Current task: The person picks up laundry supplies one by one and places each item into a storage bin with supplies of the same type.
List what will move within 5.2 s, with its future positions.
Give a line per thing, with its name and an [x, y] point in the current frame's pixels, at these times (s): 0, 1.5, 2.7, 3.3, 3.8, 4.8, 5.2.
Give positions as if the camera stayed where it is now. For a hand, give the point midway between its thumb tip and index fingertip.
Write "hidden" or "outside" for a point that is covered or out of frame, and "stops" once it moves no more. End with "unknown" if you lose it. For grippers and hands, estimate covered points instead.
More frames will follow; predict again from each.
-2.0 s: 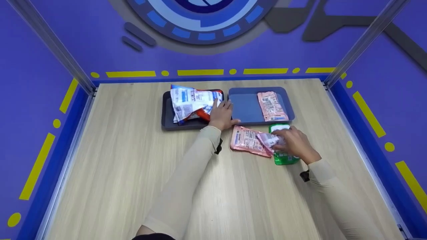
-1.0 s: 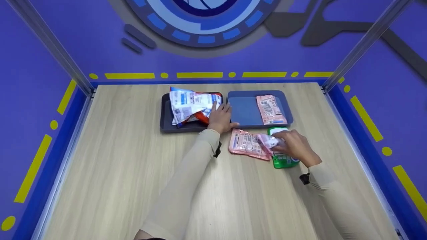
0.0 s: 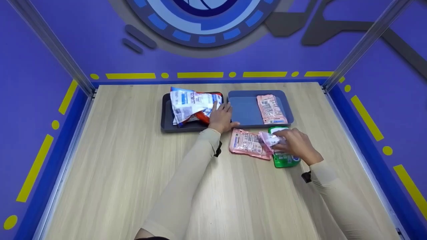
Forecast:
small pink and white pouch: [273, 141] [273, 126] [267, 118] [265, 115] [262, 112] [257, 109] [255, 107]
right hand: [274, 144] [274, 131] [268, 122] [265, 119] [262, 115] [257, 112] [255, 111]

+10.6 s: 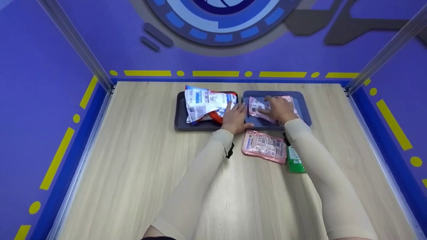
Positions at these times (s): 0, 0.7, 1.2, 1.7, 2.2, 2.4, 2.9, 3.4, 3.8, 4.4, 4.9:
right hand: [264, 109] [271, 109] [278, 116] [285, 124] [292, 133] [292, 137] [292, 142] [294, 146] [297, 149] stops

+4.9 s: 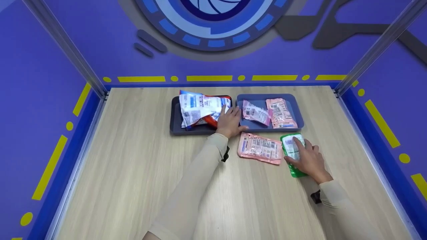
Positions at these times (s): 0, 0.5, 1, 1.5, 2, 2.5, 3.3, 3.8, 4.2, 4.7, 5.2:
green and white pouch: [295, 155] [295, 156] [295, 155] [294, 155] [295, 155] [295, 155] [296, 155] [299, 156] [300, 155] [301, 151] [301, 149]
right hand: [291, 150] [291, 150] [290, 151] [291, 150] [291, 151] [292, 150] [293, 150] [296, 151] [298, 150] [298, 146] [298, 144]

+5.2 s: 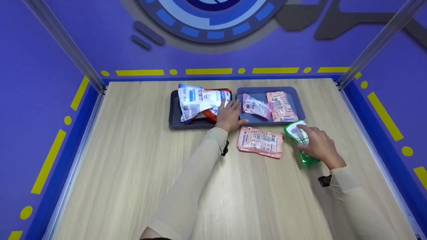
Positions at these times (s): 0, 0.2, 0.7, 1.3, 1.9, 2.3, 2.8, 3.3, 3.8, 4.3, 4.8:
green and white pouch: [302, 143] [303, 141] [305, 139] [307, 132] [307, 127] [305, 124] [306, 121] [304, 118] [301, 113] [297, 110] [294, 107]
right hand: [299, 137] [300, 136] [301, 134] [302, 128] [302, 123] [301, 120] [301, 118] [299, 114] [296, 110] [292, 108] [290, 105]

